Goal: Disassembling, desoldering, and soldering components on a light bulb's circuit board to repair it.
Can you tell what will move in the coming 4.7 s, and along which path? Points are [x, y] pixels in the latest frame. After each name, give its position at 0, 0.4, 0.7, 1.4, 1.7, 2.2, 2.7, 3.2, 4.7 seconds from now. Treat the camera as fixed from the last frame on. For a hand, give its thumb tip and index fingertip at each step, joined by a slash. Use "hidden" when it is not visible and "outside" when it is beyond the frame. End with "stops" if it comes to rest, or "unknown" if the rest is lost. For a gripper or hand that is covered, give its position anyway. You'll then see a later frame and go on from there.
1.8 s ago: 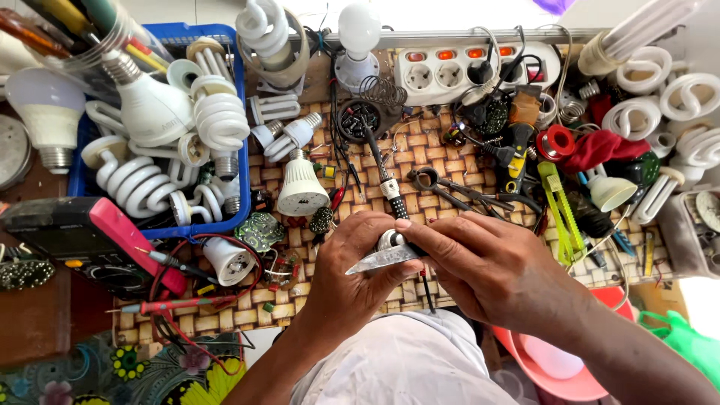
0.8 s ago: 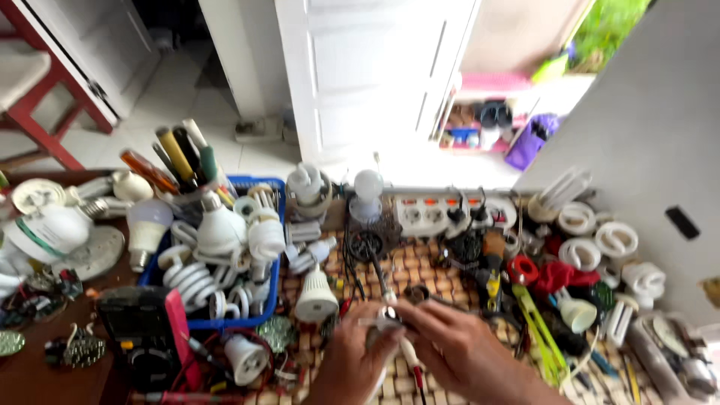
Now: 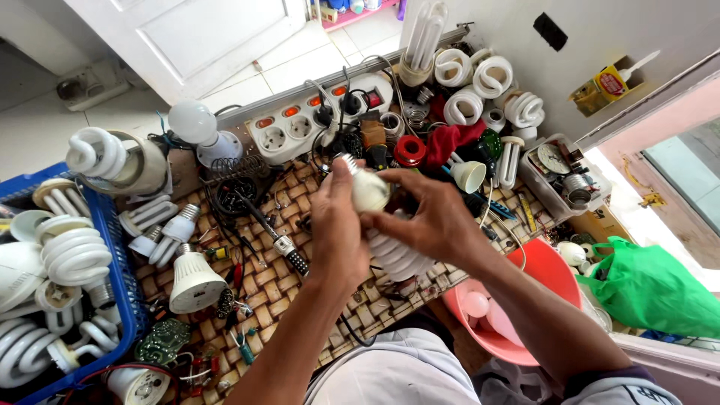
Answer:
knife with wooden handle: [402, 200] [437, 156] [458, 121] [376, 206] [353, 215] [354, 238] stops
large spiral CFL bulb with cream base: [386, 225] [417, 189] [439, 160] [447, 180] stops
round green circuit board with white wires: [164, 341] [164, 341] [164, 341] [164, 341] [164, 341] [164, 341] [158, 340] [191, 321] [192, 351]
left hand: [341, 165]/[366, 169] [345, 203]/[355, 194] [313, 249]/[322, 243] [208, 323]/[213, 315] [121, 381]/[127, 369] outside/[101, 404] outside/[103, 401] outside/[111, 392] [155, 390]/[146, 359]
right hand: [374, 226]/[380, 184] [401, 169]/[427, 165] [429, 133]/[444, 141] [375, 224]/[367, 195] [338, 233]/[332, 209] [177, 372]/[165, 356] [169, 342]/[167, 338] [205, 319]/[203, 320] [224, 345]/[215, 337]

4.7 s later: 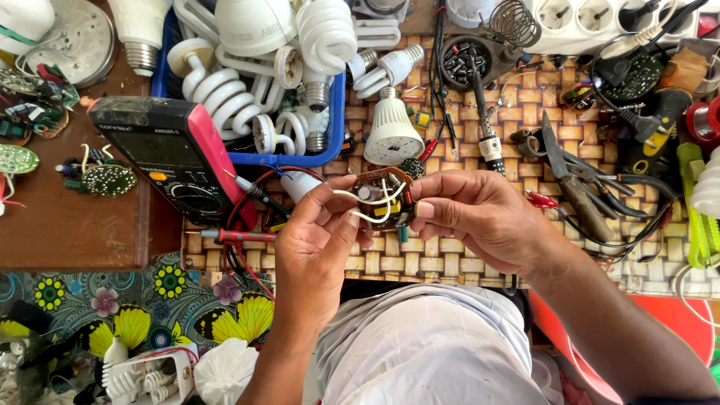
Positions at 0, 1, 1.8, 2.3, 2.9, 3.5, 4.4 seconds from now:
round green circuit board with white wires: [384, 198] [401, 199] [401, 194] [424, 211] [428, 206] [431, 203] [396, 165]
soldering iron with white and black handle: [491, 149] [491, 149] [491, 149] [491, 149] [491, 149] [491, 149] [518, 174]
left hand: [356, 214]/[353, 180] [377, 217]/[369, 181] [368, 206]/[370, 180] [387, 209]/[392, 187] [411, 228]/[405, 208] [417, 226]/[403, 191] [383, 185]/[373, 159]
right hand: [425, 211]/[409, 198] [429, 225]/[410, 165] [474, 165]/[449, 188] [448, 230]/[419, 204] [440, 238]/[444, 211] [444, 237]/[454, 195] [517, 203]/[531, 180]

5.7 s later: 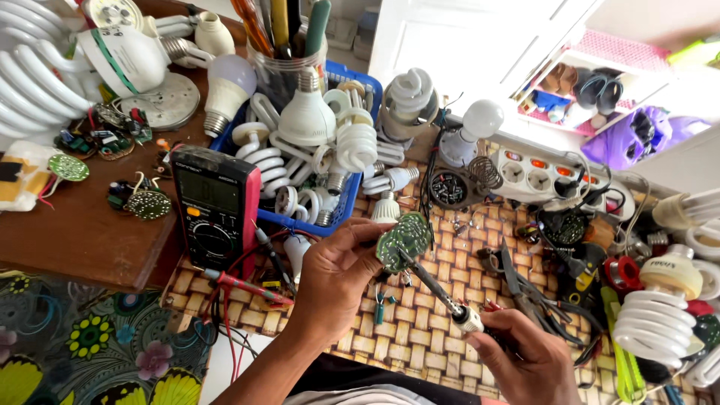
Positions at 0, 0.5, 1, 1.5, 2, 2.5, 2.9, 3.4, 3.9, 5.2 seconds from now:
round green circuit board with white wires: [404, 242] [402, 246] [394, 237] [394, 236] [395, 239] [391, 239] [388, 238] [388, 238] [378, 240] [374, 244]
soldering iron with white and black handle: [467, 320] [459, 332] [452, 323] [446, 324] [448, 328] [449, 326] [447, 325] [447, 322] [456, 331] [446, 333]
left hand: [392, 253]/[392, 228] [390, 257]/[384, 242] [387, 255]/[372, 229] [387, 253]/[373, 231] [385, 256]/[372, 233] [385, 257]/[370, 234] [381, 259]/[365, 235] [384, 259]/[370, 230] [377, 267]/[361, 232] [368, 264]/[355, 241]
right hand: [472, 341]/[485, 328] [463, 352]/[474, 342] [450, 348]/[461, 336] [445, 348]/[457, 336] [446, 352]/[456, 336] [446, 350]/[455, 337] [444, 349]/[455, 335] [445, 346]/[456, 334] [456, 355]/[467, 338] [443, 359]/[457, 341]

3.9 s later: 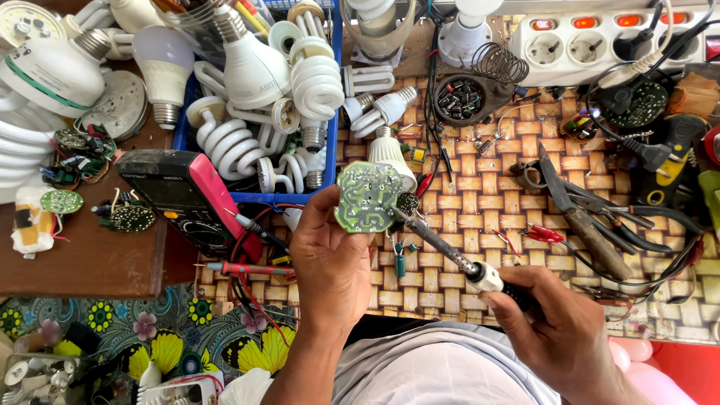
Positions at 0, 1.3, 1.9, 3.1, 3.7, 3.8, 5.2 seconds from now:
round green circuit board with white wires: [368, 197] [365, 203] [469, 231] [479, 222] [490, 244] [492, 247] [422, 242]
soldering iron with white and black handle: [485, 278] [472, 283] [490, 214] [495, 204] [484, 209] [491, 211] [501, 241]
left hand: [374, 227]/[345, 193] [364, 226]/[340, 206] [455, 252]/[447, 229] [387, 240]/[387, 231] [488, 277]/[478, 251] [488, 278]/[478, 254] [397, 260]/[410, 210]
right hand: [493, 302]/[506, 280] [477, 309]/[492, 287] [461, 275]/[484, 206] [496, 245]/[475, 201] [541, 237]/[478, 245] [550, 239]/[479, 247] [509, 262]/[500, 217]

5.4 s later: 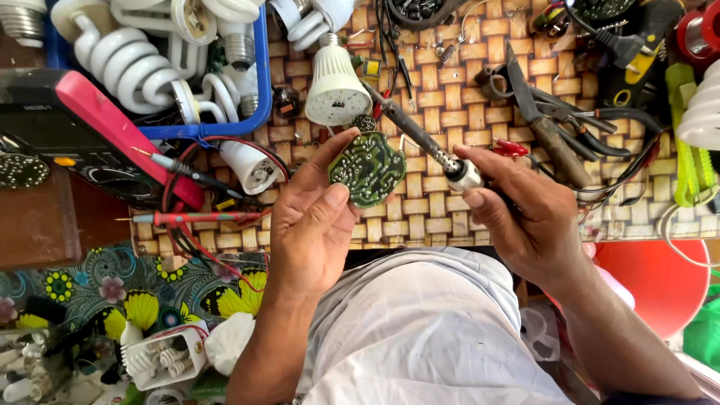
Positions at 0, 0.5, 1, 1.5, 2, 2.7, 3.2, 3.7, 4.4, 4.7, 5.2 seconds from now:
round green circuit board with white wires: [368, 169] [395, 180] [395, 172] [409, 168] [377, 142] [340, 134] [332, 123] [332, 151] [326, 148] [337, 138] [333, 128]
soldering iron with white and black handle: [462, 175] [444, 148] [445, 138] [454, 115] [460, 124] [454, 184] [455, 173] [449, 205] stops
left hand: [343, 188]/[350, 133] [390, 217]/[385, 146] [388, 205]/[377, 139] [406, 205]/[394, 144] [353, 161]/[352, 121] [301, 137]/[321, 105] [304, 131]/[319, 98] [300, 159]/[315, 122] [280, 154]/[302, 120] [296, 154]/[308, 120] [301, 159]/[302, 119]
right hand: [471, 192]/[464, 149] [421, 189]/[432, 141] [424, 176]/[432, 130] [434, 151]/[436, 124] [461, 144]/[451, 107] [459, 205]/[459, 168] [462, 192]/[454, 157] [463, 223]/[451, 182] [464, 216]/[447, 178] stops

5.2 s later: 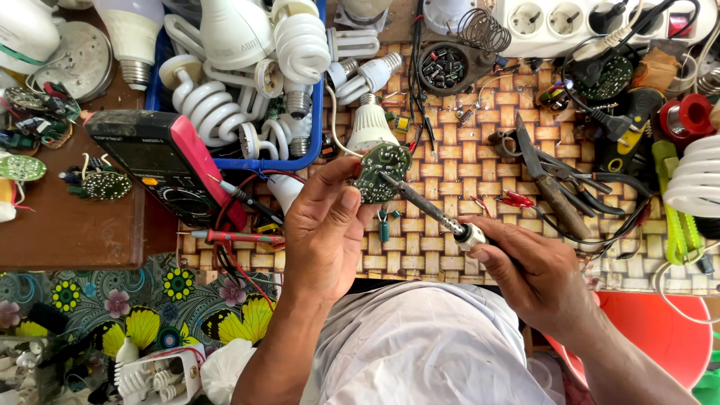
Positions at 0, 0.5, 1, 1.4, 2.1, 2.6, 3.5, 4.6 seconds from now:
round green circuit board with white wires: [381, 172] [388, 167] [389, 165] [394, 162] [393, 163] [392, 169] [394, 180] [399, 187]
soldering iron with white and black handle: [470, 237] [468, 234] [471, 231] [475, 231] [478, 233] [479, 237] [491, 243] [495, 238]
left hand: [355, 194]/[356, 162] [362, 192]/[360, 159] [361, 190]/[358, 152] [362, 188]/[363, 151] [368, 190]/[368, 143] [368, 199]/[363, 153] [365, 193]/[372, 153] [378, 211]/[382, 156]
right hand: [481, 253]/[469, 222] [473, 251]/[475, 220] [472, 250]/[477, 219] [475, 250]/[481, 216] [481, 253]/[485, 217] [480, 254]/[485, 223] [493, 261]/[497, 226] [490, 256]/[503, 223]

